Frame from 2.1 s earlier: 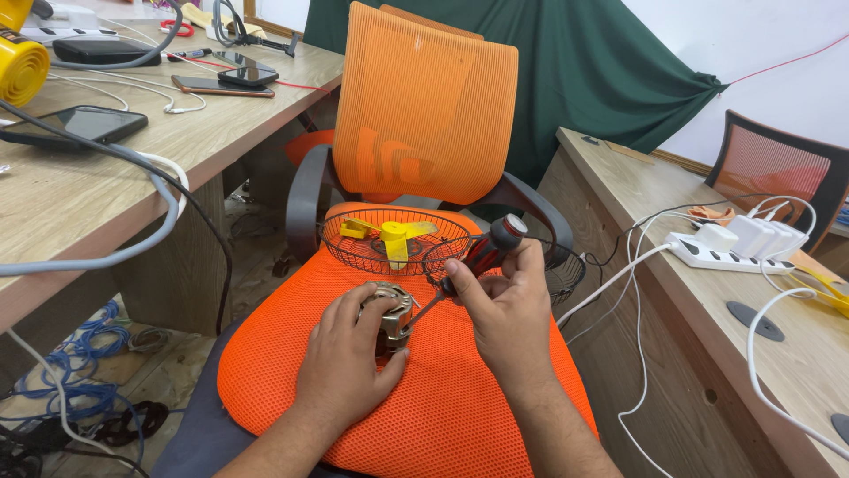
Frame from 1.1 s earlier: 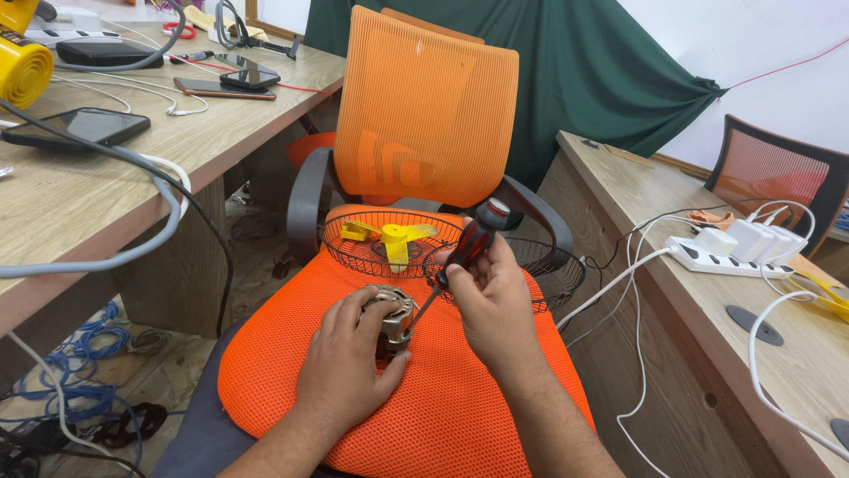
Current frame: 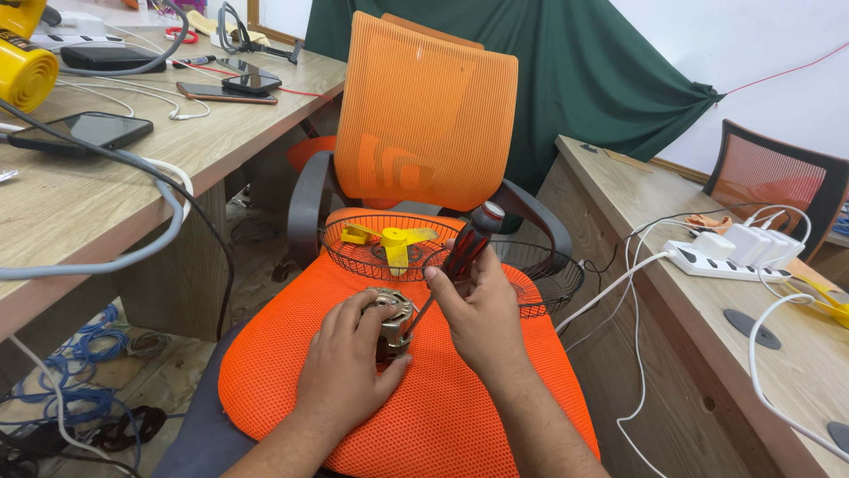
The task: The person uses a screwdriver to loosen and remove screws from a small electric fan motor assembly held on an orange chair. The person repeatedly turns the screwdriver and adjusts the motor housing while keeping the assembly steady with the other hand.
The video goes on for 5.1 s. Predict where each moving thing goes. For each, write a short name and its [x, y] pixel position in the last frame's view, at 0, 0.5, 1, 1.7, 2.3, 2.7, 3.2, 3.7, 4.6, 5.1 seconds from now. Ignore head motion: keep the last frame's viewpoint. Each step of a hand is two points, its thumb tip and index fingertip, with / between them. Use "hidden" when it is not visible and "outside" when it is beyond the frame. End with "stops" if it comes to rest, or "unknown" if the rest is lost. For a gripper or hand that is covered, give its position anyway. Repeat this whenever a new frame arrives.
red and black screwdriver: [454, 267] [448, 269] [453, 266] [466, 275] [464, 275] [452, 266] [450, 265] [452, 267] [489, 278] [484, 286]
left hand: [406, 362]/[391, 303] [408, 365]/[391, 306] [409, 365]/[391, 305] [410, 363]/[389, 304] [410, 364]/[389, 305] [411, 364]/[390, 306] [410, 364]/[390, 306] [411, 364]/[389, 306] [406, 361]/[383, 324] [378, 344]/[384, 311]
right hand: [431, 271]/[450, 248] [417, 282]/[437, 259] [427, 288]/[443, 260] [435, 279]/[450, 268] [438, 281]/[452, 262] [425, 279]/[438, 268] [423, 283]/[433, 278] [429, 283]/[434, 274] [471, 274]/[470, 268] [466, 280]/[464, 280]

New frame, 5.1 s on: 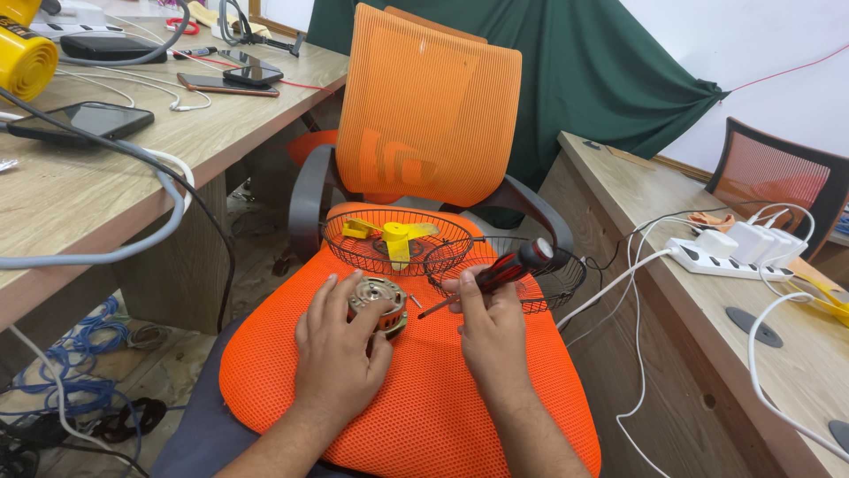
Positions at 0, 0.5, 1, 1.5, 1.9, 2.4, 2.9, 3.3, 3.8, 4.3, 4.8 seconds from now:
red and black screwdriver: [486, 281] [475, 281] [474, 277] [474, 273] [474, 270] [465, 272] [459, 267] [438, 261] [453, 264] [451, 264] [443, 264]
small metal fan motor: [378, 308] [378, 307] [383, 309] [386, 316] [393, 323] stops
left hand: [379, 338]/[385, 305] [394, 343]/[379, 301] [399, 350]/[385, 289] [398, 355]/[387, 297] [402, 363]/[392, 303] stops
right hand: [468, 275]/[465, 275] [459, 277]/[454, 276] [454, 273]/[451, 277] [456, 269]/[451, 272] [453, 267]/[449, 272] [439, 274]/[438, 275] [448, 281]/[437, 258] [412, 278]/[429, 279] [429, 275]/[428, 259] [421, 273]/[427, 271] [419, 275]/[419, 276]

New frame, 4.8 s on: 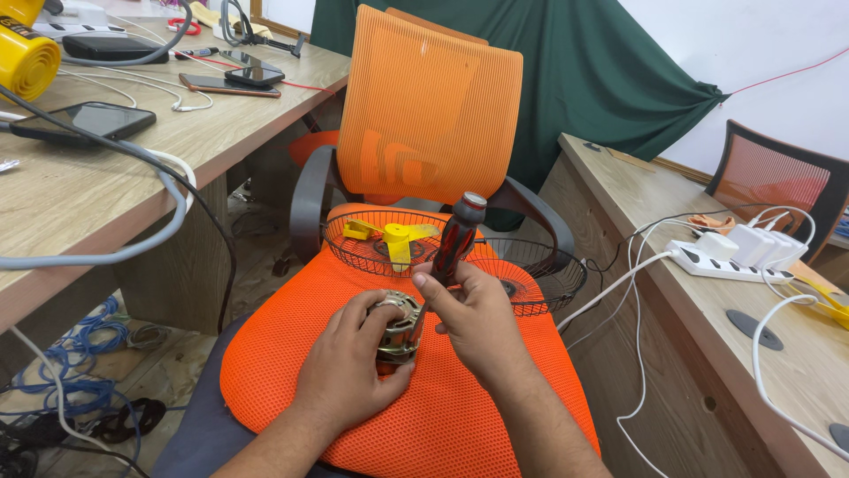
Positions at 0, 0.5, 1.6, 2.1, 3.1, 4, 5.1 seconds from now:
red and black screwdriver: [444, 266] [456, 263] [463, 266] [466, 270] [458, 266] [464, 267] [472, 275]
right hand: [420, 276]/[420, 277] [443, 275]/[446, 259] [444, 276]/[451, 259] [447, 275]/[458, 250] [449, 279]/[447, 255] [459, 277]/[458, 255] [449, 278]/[456, 258]

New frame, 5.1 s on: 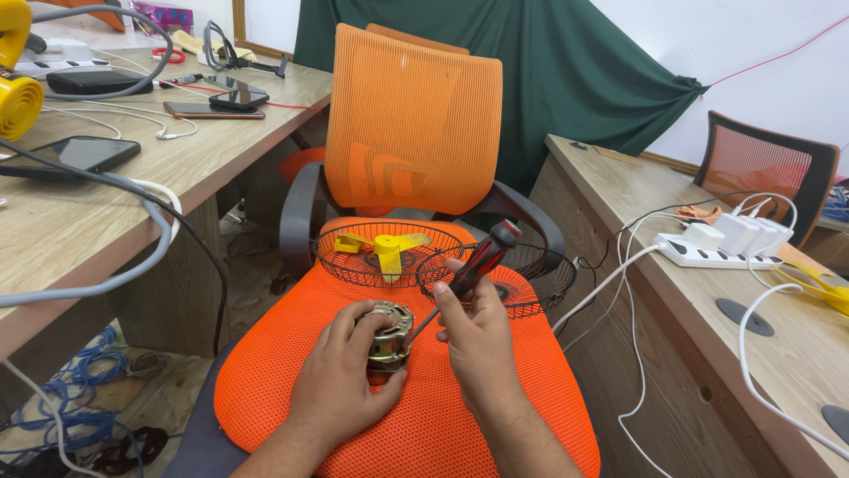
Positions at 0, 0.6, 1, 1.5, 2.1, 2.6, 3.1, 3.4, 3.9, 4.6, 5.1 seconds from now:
left hand: [401, 374]/[388, 316] [383, 379]/[385, 315] [384, 379]/[388, 313] [390, 377]/[387, 311] [394, 381]/[387, 314] [394, 380]/[386, 316] [399, 383]/[387, 316] [394, 380]/[385, 315] [402, 385]/[386, 314] [393, 380]/[382, 311] [395, 380]/[383, 312]
right hand: [439, 286]/[446, 266] [431, 288]/[441, 268] [430, 288]/[448, 266] [441, 289]/[452, 268] [452, 293]/[448, 267] [442, 287]/[442, 273] [430, 288]/[437, 271] [442, 290]/[452, 276] [441, 291]/[437, 278] stops

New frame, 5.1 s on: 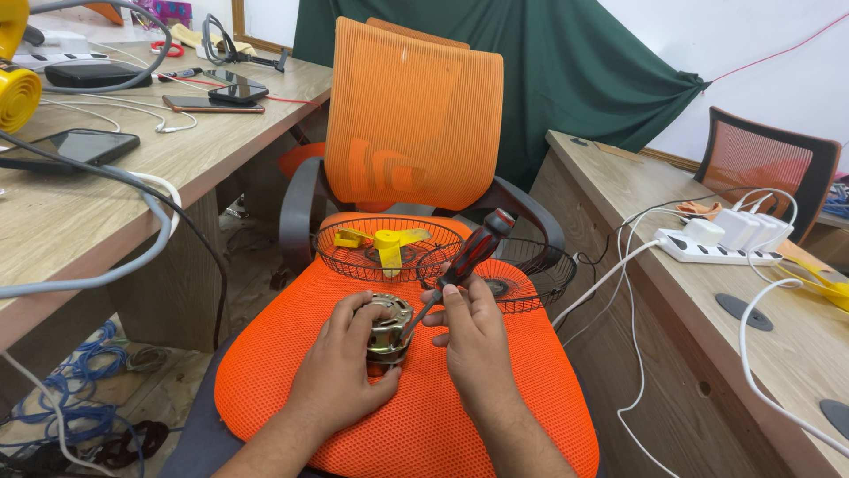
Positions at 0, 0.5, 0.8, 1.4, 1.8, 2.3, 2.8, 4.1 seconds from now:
red and black screwdriver: [458, 272] [466, 275] [462, 278] [472, 286] [451, 271] [471, 283] [475, 283] [464, 289]
right hand: [452, 286]/[442, 274] [447, 288]/[451, 275] [434, 288]/[444, 282] [441, 285]/[455, 279] [422, 281]/[431, 272] [451, 274]/[454, 278] [455, 275]/[460, 282] [438, 290]/[447, 289]

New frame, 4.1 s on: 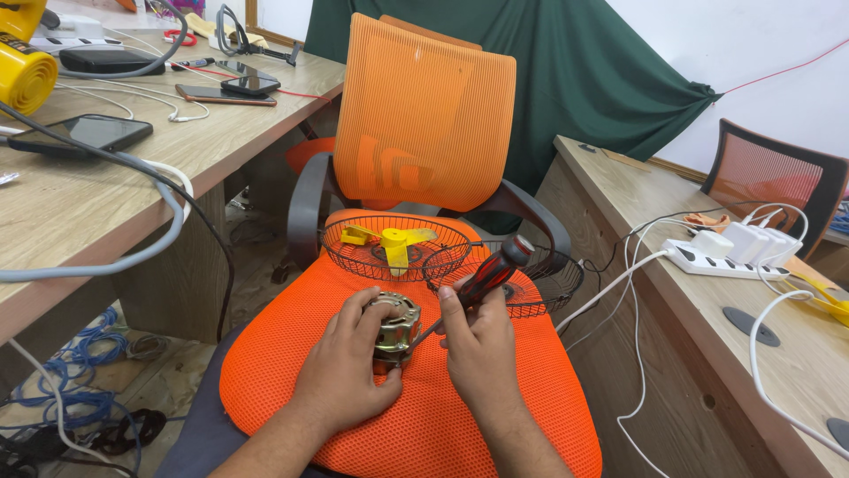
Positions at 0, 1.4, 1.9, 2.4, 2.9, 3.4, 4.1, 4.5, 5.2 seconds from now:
left hand: [395, 372]/[393, 304] [404, 367]/[394, 305] [398, 371]/[393, 305] [403, 372]/[395, 307] [403, 368]/[394, 305] [405, 367]/[393, 304] [407, 367]/[399, 313] [409, 371]/[412, 323] [408, 363]/[399, 345]
right hand: [445, 291]/[454, 291] [458, 285]/[463, 286] [449, 289]/[457, 289] [454, 291]/[461, 293] [461, 286]/[467, 288] [459, 289]/[465, 290] [461, 304]/[476, 277] [445, 294]/[472, 271] [444, 297]/[469, 274]

